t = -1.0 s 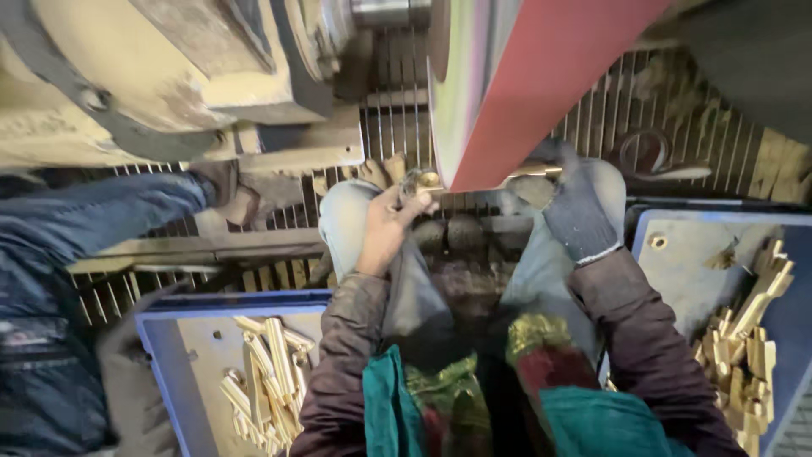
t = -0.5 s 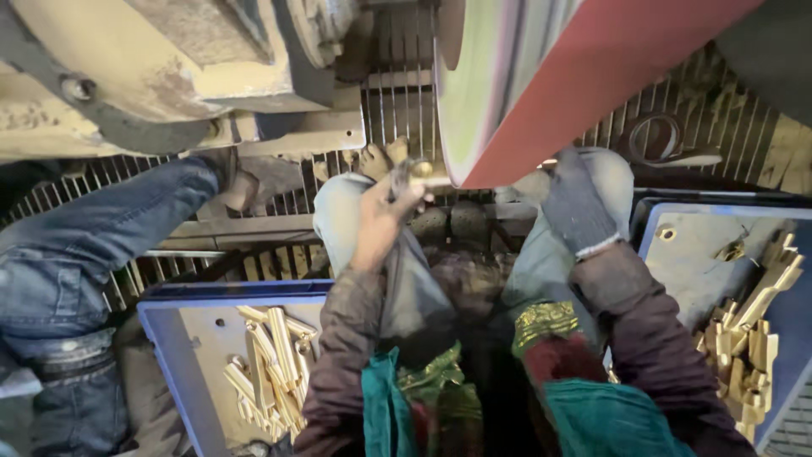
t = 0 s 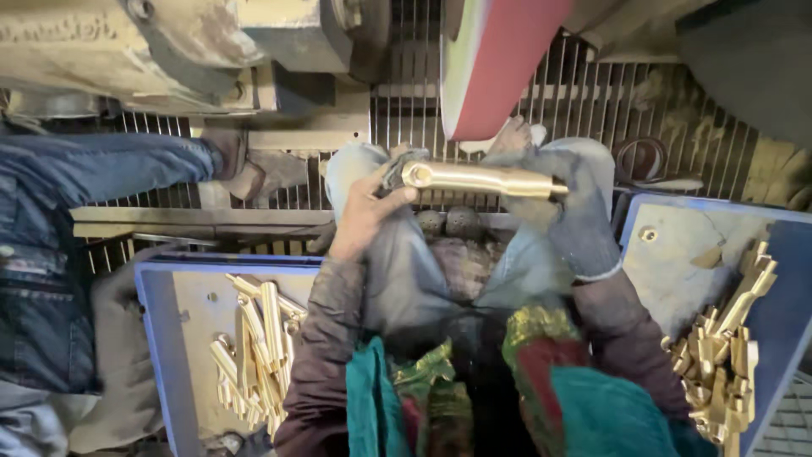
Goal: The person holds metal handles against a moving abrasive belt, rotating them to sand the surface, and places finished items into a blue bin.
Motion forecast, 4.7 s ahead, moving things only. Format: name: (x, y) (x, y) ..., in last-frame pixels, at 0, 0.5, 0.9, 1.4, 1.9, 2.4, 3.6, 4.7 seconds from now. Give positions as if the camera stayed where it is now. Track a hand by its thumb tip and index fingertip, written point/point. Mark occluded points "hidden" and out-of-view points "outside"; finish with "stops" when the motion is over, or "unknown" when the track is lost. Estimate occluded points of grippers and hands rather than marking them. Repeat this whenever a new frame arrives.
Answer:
polished brass handle: (485, 180) (481, 206) (455, 189) (452, 194) (465, 190) (473, 185) (495, 160) (280, 250)
small dark rag: (398, 170) (425, 185) (439, 183) (438, 183) hidden hidden hidden hidden
left hand: (414, 195)/(413, 159) (424, 204)/(438, 174) (451, 193)/(452, 177) (447, 188)/(449, 171) (456, 175)/(459, 182) (465, 181)/(467, 170) (479, 152)/(494, 150) (259, 241)/(263, 233)
right hand: (525, 196)/(539, 162) (490, 237)/(499, 195) (442, 223)/(434, 204) (445, 227)/(427, 217) (463, 222)/(464, 210) (487, 201)/(495, 184) (514, 175)/(522, 154) (432, 227)/(428, 185)

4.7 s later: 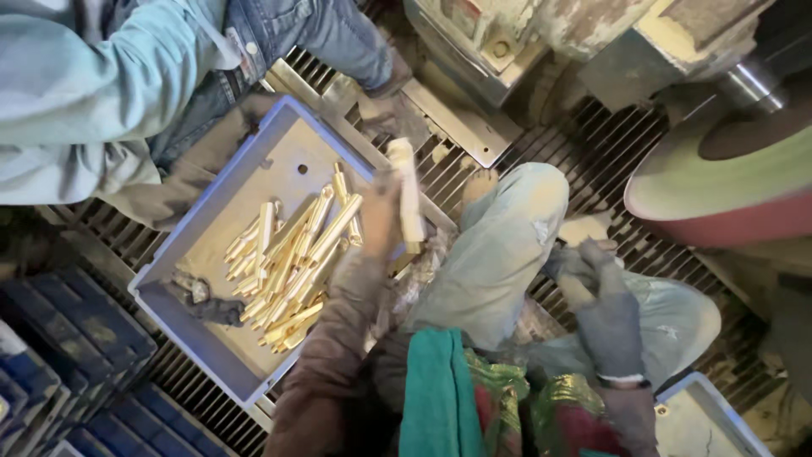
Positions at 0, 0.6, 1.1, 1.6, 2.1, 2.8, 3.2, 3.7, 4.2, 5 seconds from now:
dull brass handle: outside outside outside (699, 377) (590, 262) (607, 205) (605, 236) (624, 250) (614, 241) (651, 279)
small dark rag: hidden hidden (430, 148) (609, 324) (558, 232) (582, 171) (564, 199) (554, 201) (550, 201) (583, 234)
right hand: (565, 280)/(584, 248) (695, 448)/outside outside (707, 382)/(719, 373) (587, 302)/(602, 273) (608, 254)/(598, 247) (605, 280)/(611, 266) (676, 276)/(657, 267) (645, 256)/(652, 247) (666, 303)/(675, 295)

